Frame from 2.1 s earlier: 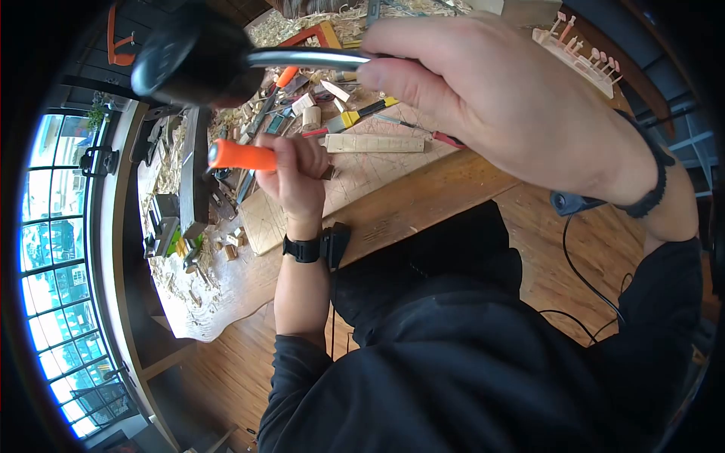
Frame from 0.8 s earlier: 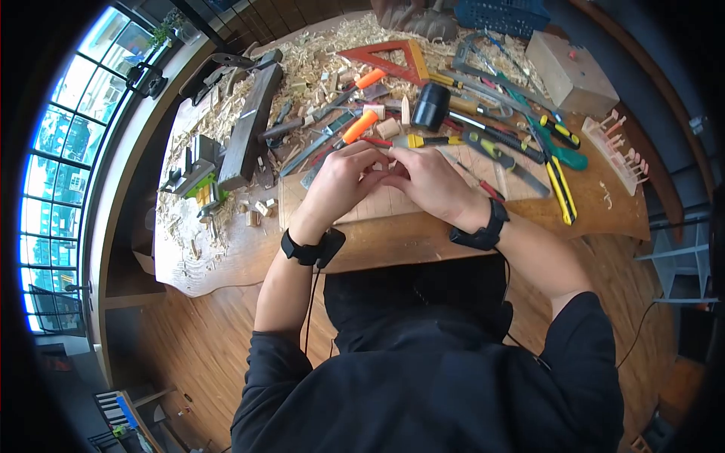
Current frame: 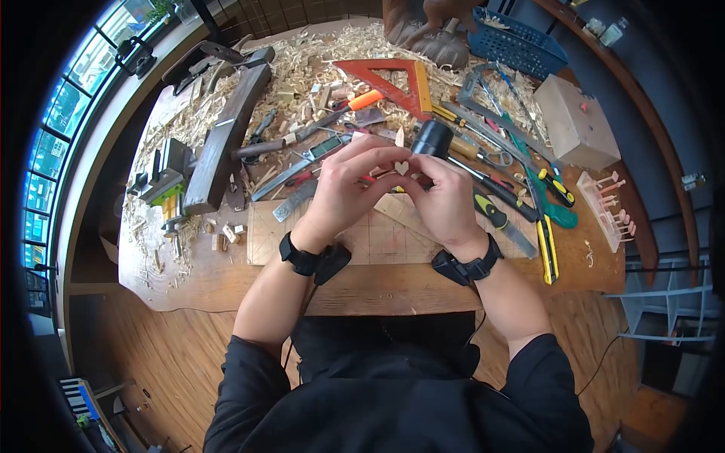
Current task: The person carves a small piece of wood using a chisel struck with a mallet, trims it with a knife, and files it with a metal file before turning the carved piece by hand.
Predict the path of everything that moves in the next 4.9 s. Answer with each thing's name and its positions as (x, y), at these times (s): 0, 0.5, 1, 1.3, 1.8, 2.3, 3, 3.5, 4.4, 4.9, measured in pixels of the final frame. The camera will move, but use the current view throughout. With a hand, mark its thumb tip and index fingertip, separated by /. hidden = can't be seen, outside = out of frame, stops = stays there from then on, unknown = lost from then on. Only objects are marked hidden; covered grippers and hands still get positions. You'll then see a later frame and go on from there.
left hand: (402, 179)/(406, 156) (404, 184)/(406, 162) (396, 174)/(397, 151) (393, 174)/(395, 148) (403, 189)/(405, 164) (408, 194)/(408, 168) (404, 195)/(406, 171) (400, 180)/(399, 153) (400, 186)/(407, 159) (403, 187)/(411, 163)

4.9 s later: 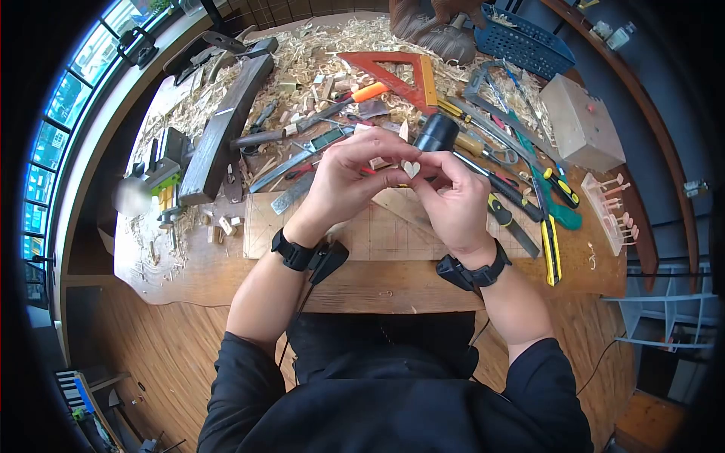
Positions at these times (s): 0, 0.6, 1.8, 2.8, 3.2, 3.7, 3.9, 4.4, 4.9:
left hand: (407, 180)/(417, 155) (406, 181)/(412, 164) (408, 182)/(413, 164) (399, 166)/(400, 154) (402, 172)/(405, 159) (405, 171)/(401, 147) (403, 169)/(400, 147) (405, 176)/(407, 150) (400, 170)/(409, 148)
right hand: (409, 175)/(413, 159) (409, 173)/(413, 157) (409, 174)/(413, 156) (410, 169)/(415, 143) (404, 173)/(410, 149) (415, 166)/(415, 145) (415, 165)/(414, 144) stops

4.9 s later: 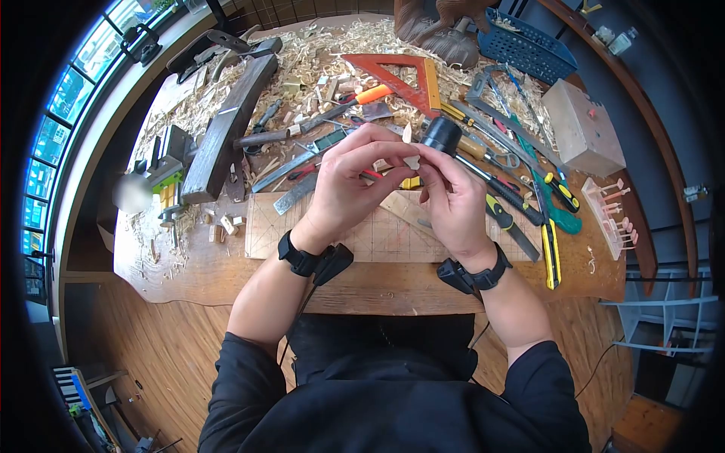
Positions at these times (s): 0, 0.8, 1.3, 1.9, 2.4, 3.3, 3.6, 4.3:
left hand: (404, 172)/(414, 151) (416, 184)/(400, 158) (418, 184)/(403, 155) (408, 174)/(407, 146) (396, 161)/(405, 140) (409, 170)/(418, 152) (409, 171)/(417, 156) (412, 180)/(414, 158)
right hand: (419, 169)/(413, 149) (417, 175)/(412, 154) (417, 174)/(414, 155) (419, 169)/(421, 155) (414, 176)/(424, 154) stops

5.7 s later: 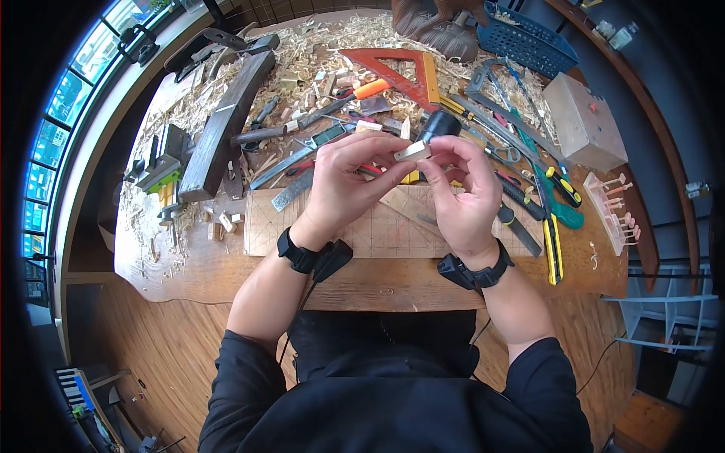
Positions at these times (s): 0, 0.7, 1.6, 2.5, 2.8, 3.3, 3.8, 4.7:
left hand: (409, 166)/(405, 144) (412, 165)/(422, 148) (410, 172)/(414, 146) (393, 171)/(398, 152) (401, 172)/(401, 152) (411, 171)/(410, 147) (414, 182)/(413, 154) (412, 178)/(410, 152)
right hand: (423, 161)/(429, 146) (425, 159)/(428, 139) (419, 165)/(422, 145) (405, 175)/(411, 151) (403, 176)/(411, 153) (413, 163)/(405, 148) (410, 168)/(399, 146) (411, 169)/(400, 148)

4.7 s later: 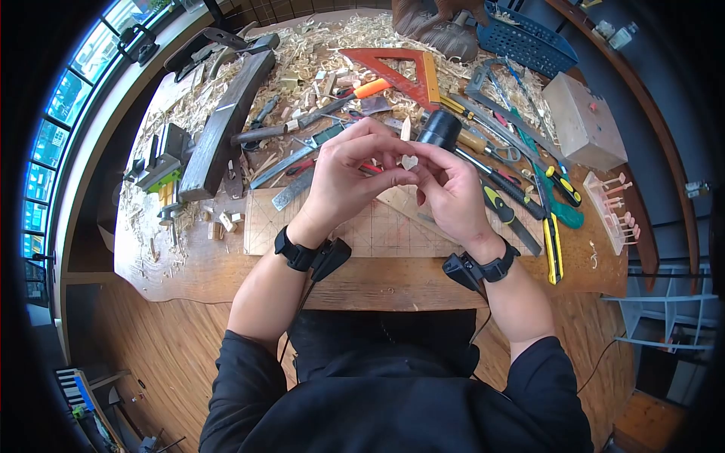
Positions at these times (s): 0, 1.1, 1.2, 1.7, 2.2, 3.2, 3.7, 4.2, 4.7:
right hand: (411, 168)/(401, 148) (411, 163)/(400, 143) (416, 156)/(405, 137) (411, 161)/(413, 144) (417, 158)/(410, 149) (416, 159)/(415, 151) (415, 161)/(417, 150) (416, 160)/(409, 150) (414, 160)/(406, 151)

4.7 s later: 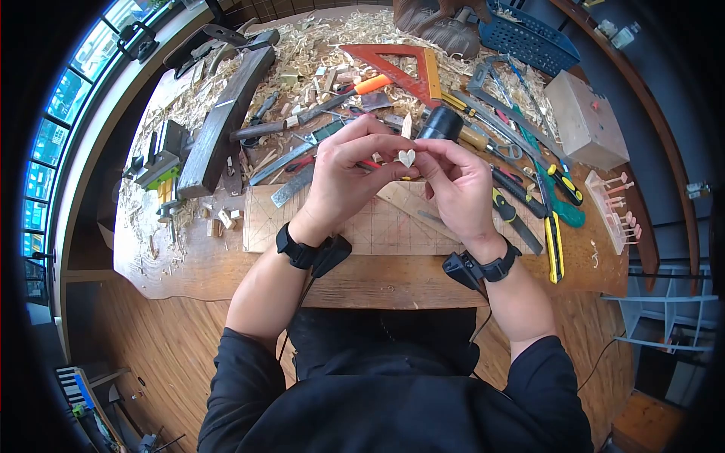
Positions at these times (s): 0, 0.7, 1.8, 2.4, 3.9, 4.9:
small heart-shaped wood piece: (407, 157) (406, 154) (413, 157) (414, 165) (388, 128) (400, 171)
left hand: (411, 172)/(411, 146) (411, 172)/(410, 145) (413, 172)/(410, 148) (408, 173)/(412, 150) (392, 143)/(393, 112) (401, 189)/(409, 167)
right hand: (415, 157)/(407, 147) (414, 157)/(407, 149) (418, 152)/(407, 151) (418, 152)/(408, 152) (410, 207)/(426, 192) (439, 186)/(443, 184)

